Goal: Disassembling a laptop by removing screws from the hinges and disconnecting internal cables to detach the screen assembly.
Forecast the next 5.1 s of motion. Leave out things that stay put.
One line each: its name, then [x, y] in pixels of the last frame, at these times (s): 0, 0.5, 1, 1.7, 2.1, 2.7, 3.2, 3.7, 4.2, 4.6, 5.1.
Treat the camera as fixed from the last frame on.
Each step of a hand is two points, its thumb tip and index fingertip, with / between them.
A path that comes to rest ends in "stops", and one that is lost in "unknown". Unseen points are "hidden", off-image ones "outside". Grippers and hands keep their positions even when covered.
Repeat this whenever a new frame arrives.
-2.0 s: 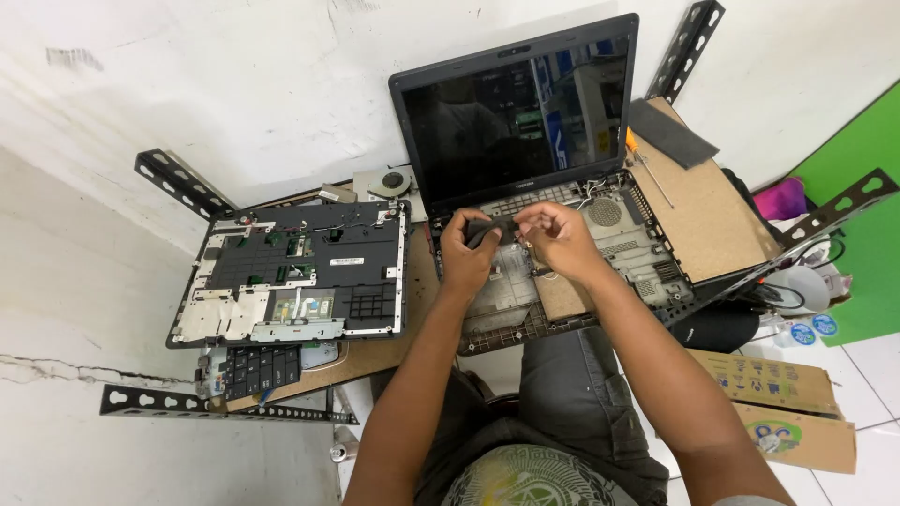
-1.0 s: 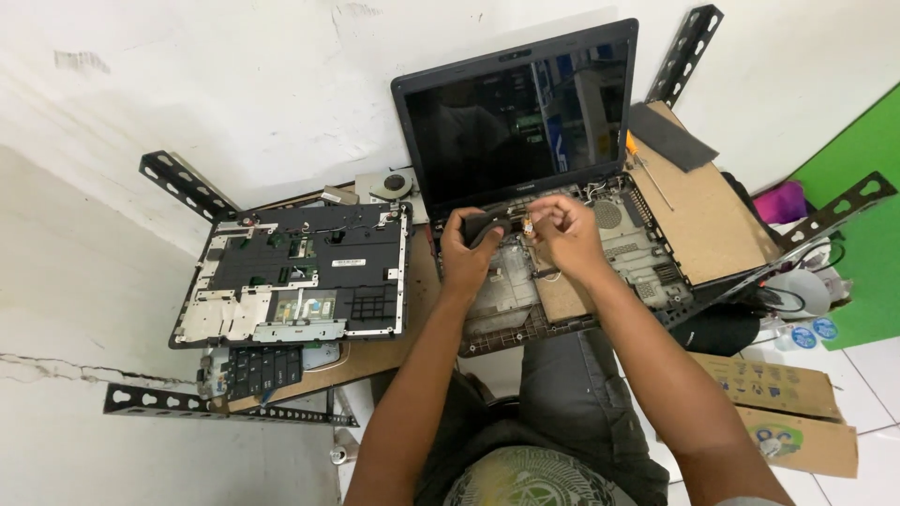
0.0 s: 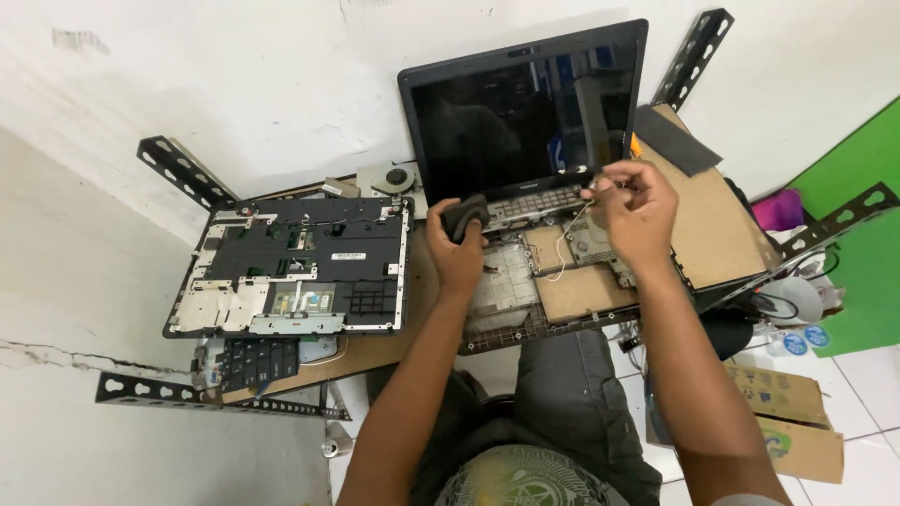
dark grey cloth: [465, 216] [451, 212] [429, 208] [437, 210] [445, 211] [445, 213] [449, 213] [440, 210] [442, 214] [447, 216] [429, 212]
small metal hinge bracket: [591, 193] [680, 210] [678, 210] [673, 211] [664, 229] [668, 230] hidden hidden hidden hidden hidden
left hand: [471, 221]/[461, 201] [454, 217]/[442, 199] [437, 209]/[426, 196] [438, 213]/[430, 197] [448, 215]/[440, 198] [446, 215]/[438, 200] [458, 217]/[447, 204] [442, 213]/[433, 202] [435, 215]/[429, 201] [436, 216]/[433, 202] [430, 218]/[421, 209]
right hand: [604, 181]/[606, 170] [703, 212]/[698, 204] [699, 215]/[693, 209] [688, 220]/[685, 208] [664, 232]/[665, 219] [672, 231]/[667, 223] [687, 229]/[677, 227] [633, 210]/[632, 197] [487, 262]/[488, 247] [483, 259]/[481, 251] [491, 217]/[485, 215]

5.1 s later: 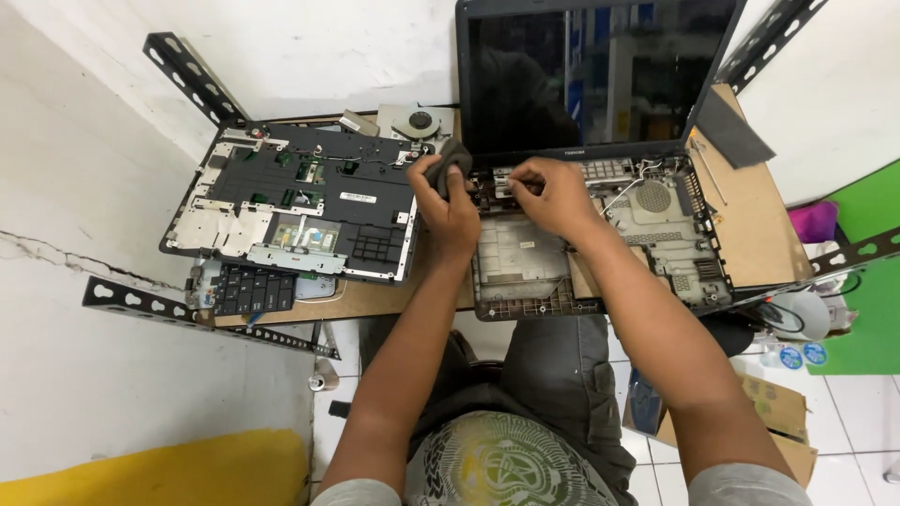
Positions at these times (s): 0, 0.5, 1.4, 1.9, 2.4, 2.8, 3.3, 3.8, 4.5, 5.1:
dark grey cloth: [450, 163] [443, 153] [440, 152] [444, 154] [430, 152] [451, 121] [444, 124] [453, 124] [508, 145] [512, 139]
left hand: [449, 170]/[441, 158] [447, 168]/[467, 163] [455, 178]/[470, 148] [459, 179]/[430, 130] [441, 159]/[414, 136] [446, 132]/[437, 104] [436, 136]/[433, 121] [446, 135]/[444, 125] [500, 154]/[503, 142] [502, 151]/[507, 135]
right hand: [513, 180]/[508, 176] [521, 175]/[518, 169] [526, 185]/[524, 182] [511, 215]/[511, 213] [504, 222]/[507, 220] [502, 220]/[505, 219] [508, 217]/[503, 215] [507, 219]/[505, 213] [628, 167]/[609, 155] [684, 135]/[684, 124]

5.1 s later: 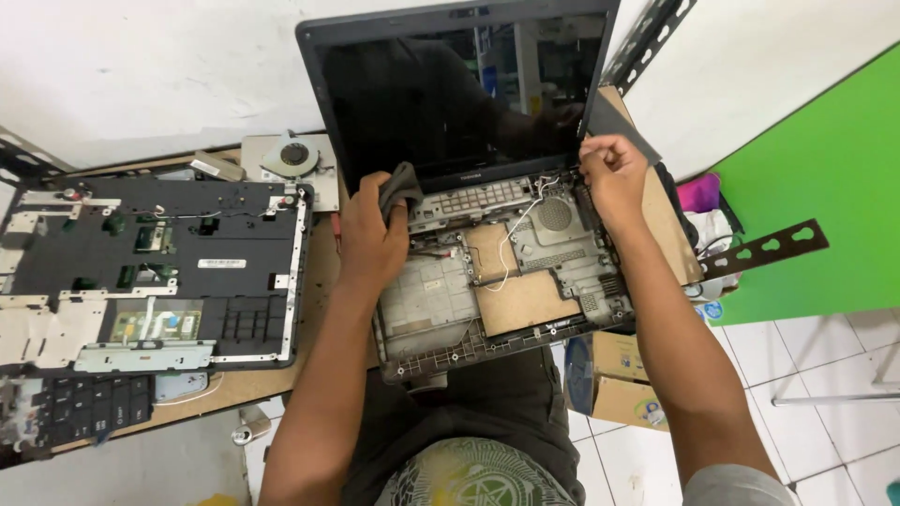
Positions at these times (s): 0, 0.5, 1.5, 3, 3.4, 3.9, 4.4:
right hand: [585, 155]/[584, 143] [580, 160]/[578, 152] [545, 205]/[535, 189] [544, 200]/[540, 196] [544, 200]/[538, 199] [540, 206]/[539, 198] [538, 207]/[536, 199]

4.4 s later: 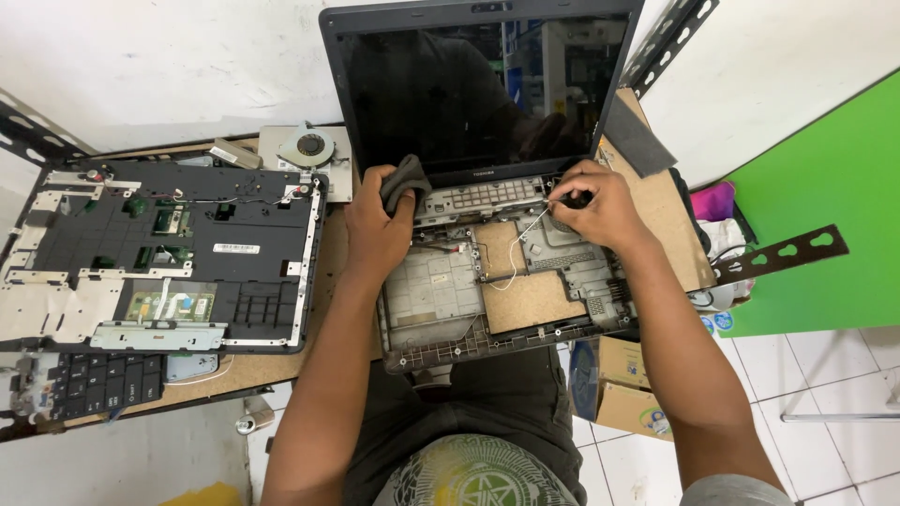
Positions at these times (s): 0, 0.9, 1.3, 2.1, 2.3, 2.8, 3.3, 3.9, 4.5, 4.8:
dark grey cloth: [405, 180] [406, 180] [406, 181] [396, 178] [384, 173] [379, 173] [378, 174] [392, 176] stops
small metal hinge bracket: hidden hidden hidden hidden hidden hidden hidden [585, 160] [576, 172] [607, 148]
left hand: [404, 190]/[403, 178] [405, 191]/[403, 177] [405, 190]/[403, 175] [391, 186]/[396, 175] [378, 186]/[381, 176] [375, 183]/[375, 174] [379, 184]/[376, 173] [388, 186]/[388, 172] stops
right hand: [550, 206]/[548, 197] [553, 202]/[552, 194] [542, 202]/[543, 191] [530, 210]/[532, 204] [531, 205]/[532, 202] [527, 204]/[533, 204] [534, 183]/[536, 182] [596, 144]/[603, 139] [582, 156]/[587, 149] [615, 147]/[617, 136]

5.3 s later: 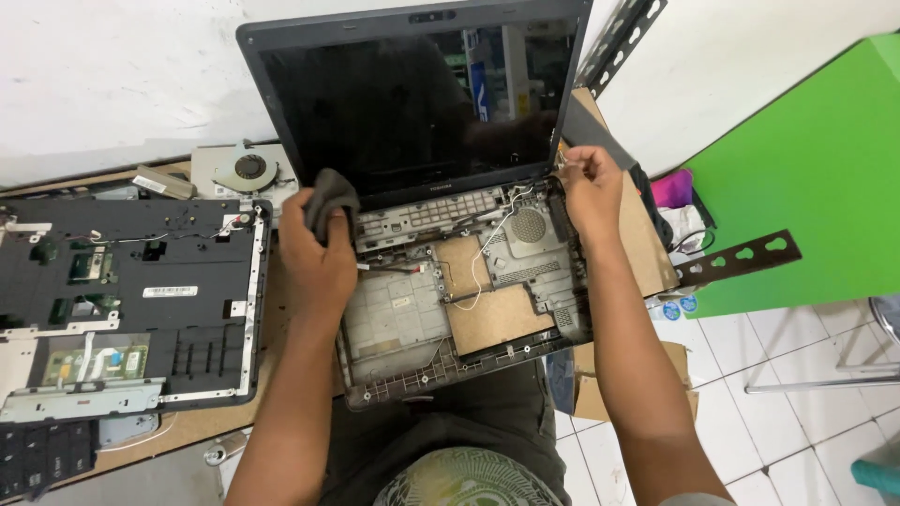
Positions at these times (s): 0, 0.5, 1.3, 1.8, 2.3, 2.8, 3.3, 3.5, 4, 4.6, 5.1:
dark grey cloth: [332, 200] [317, 191] [342, 209] [380, 222] [552, 151] [598, 151] [532, 237] [510, 307] [491, 322] stops
open laptop chassis with screen: [450, 200] [447, 202] [444, 222] [448, 222] [448, 220] [450, 207] stops
small metal hinge bracket: [565, 166] hidden hidden hidden hidden [650, 158] hidden hidden hidden [609, 194] [570, 197]
left hand: [325, 209]/[318, 192] [307, 205]/[286, 184] [335, 221]/[335, 207] [381, 241]/[372, 211] [358, 223]/[351, 211] [364, 217]/[351, 202] [362, 219]/[347, 205] [361, 221]/[348, 208] [353, 224]/[346, 209] stops
right hand: [571, 167]/[566, 154] [589, 150]/[588, 136] [491, 214]/[482, 192] [387, 254]/[379, 180] [561, 142]/[568, 134] [630, 154]/[638, 155] [554, 230]/[544, 219] [521, 302]/[513, 293] [498, 317]/[494, 304] [586, 193]/[592, 185] [571, 205]/[572, 193]

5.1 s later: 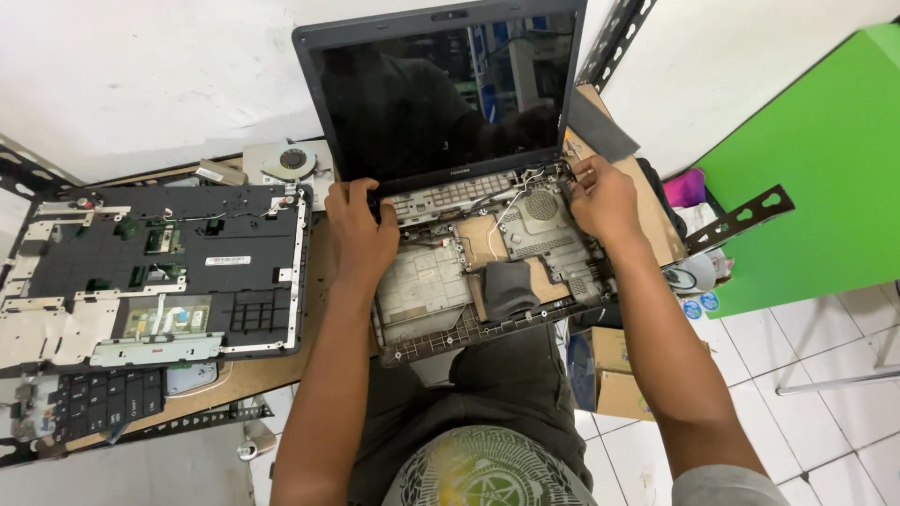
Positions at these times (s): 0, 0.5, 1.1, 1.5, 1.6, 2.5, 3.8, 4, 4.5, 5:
orange-handled screwdriver: [572, 146] [572, 146] [572, 146] [579, 158] [579, 158] [621, 115] [588, 116] [587, 113] [591, 114] [601, 108]
right hand: [579, 187]/[579, 176] [581, 188]/[576, 178] [581, 182]/[578, 177] [595, 180]/[588, 167] [592, 179]/[586, 166] [592, 137]/[583, 137] [566, 150]/[575, 144] [561, 150]/[571, 150] [561, 147]/[564, 151] [570, 146]/[582, 121]

